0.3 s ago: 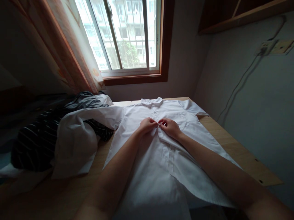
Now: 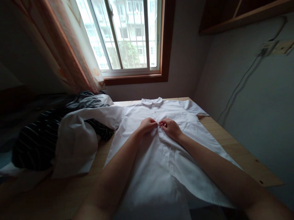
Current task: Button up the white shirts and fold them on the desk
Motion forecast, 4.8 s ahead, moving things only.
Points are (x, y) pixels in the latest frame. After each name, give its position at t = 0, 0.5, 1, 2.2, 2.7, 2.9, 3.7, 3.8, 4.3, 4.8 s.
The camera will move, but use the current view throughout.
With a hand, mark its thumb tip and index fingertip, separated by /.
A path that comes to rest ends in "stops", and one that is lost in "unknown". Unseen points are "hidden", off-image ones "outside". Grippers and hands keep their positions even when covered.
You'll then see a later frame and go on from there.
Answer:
left hand: (158, 125)/(155, 128) (158, 126)/(157, 127) (155, 123)/(155, 120) (154, 124)/(160, 123) (156, 133)/(159, 127) (156, 130)/(158, 125) (156, 130)/(157, 127) (156, 130)/(158, 128) (156, 132)/(159, 129) (157, 132)/(159, 132)
right hand: (162, 125)/(158, 125) (161, 125)/(160, 125) (162, 125)/(160, 124) (162, 120)/(163, 115) (166, 121)/(162, 121) (164, 126)/(160, 125) (173, 149)/(168, 147) (173, 154)/(167, 153) (163, 131)/(159, 132) (163, 132)/(160, 133)

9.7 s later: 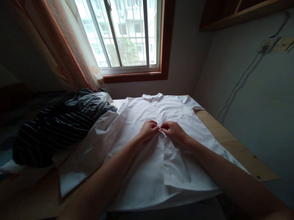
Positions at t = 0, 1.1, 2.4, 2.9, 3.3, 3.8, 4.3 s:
white button-up shirt: (161, 130) (161, 130) (160, 127) (160, 124) (161, 125) stops
left hand: (158, 127)/(160, 131) (159, 127)/(160, 131) (156, 127)/(156, 121) (154, 124)/(155, 121) (158, 135)/(158, 128) (159, 137)/(159, 130) (159, 138)/(159, 130)
right hand: (161, 129)/(160, 130) (161, 126)/(162, 131) (168, 124)/(168, 118) (167, 121)/(167, 115) (168, 121)/(168, 116) (166, 147)/(161, 142) (171, 153)/(172, 153)

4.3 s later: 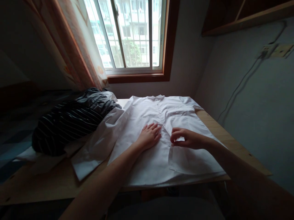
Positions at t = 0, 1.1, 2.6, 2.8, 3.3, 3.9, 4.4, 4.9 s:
left hand: (161, 135)/(161, 128) (168, 144)/(168, 145) (170, 144)/(167, 147) (170, 143)/(167, 146) (171, 142)/(166, 147) (169, 144)/(165, 149) (169, 139)/(166, 147) (169, 142)/(167, 147)
right hand: (171, 147)/(172, 148) (173, 147)/(178, 145) (174, 140)/(173, 140) (174, 144)/(173, 143) (173, 144)/(172, 144) (170, 143)/(169, 143) stops

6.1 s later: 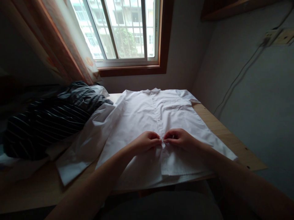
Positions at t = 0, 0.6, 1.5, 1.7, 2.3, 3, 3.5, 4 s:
left hand: (163, 142)/(160, 146) (163, 145)/(158, 145) (164, 142)/(159, 143) (164, 144)/(159, 143) (162, 141)/(158, 146) (152, 137)/(154, 128) (155, 189)/(157, 170) (159, 179)/(164, 167)
right hand: (164, 141)/(163, 141) (165, 142)/(163, 142) (162, 138)/(165, 143) (162, 139)/(165, 142) (162, 139)/(165, 143) (176, 141)/(173, 130) (185, 176)/(178, 161) (177, 174)/(168, 170)

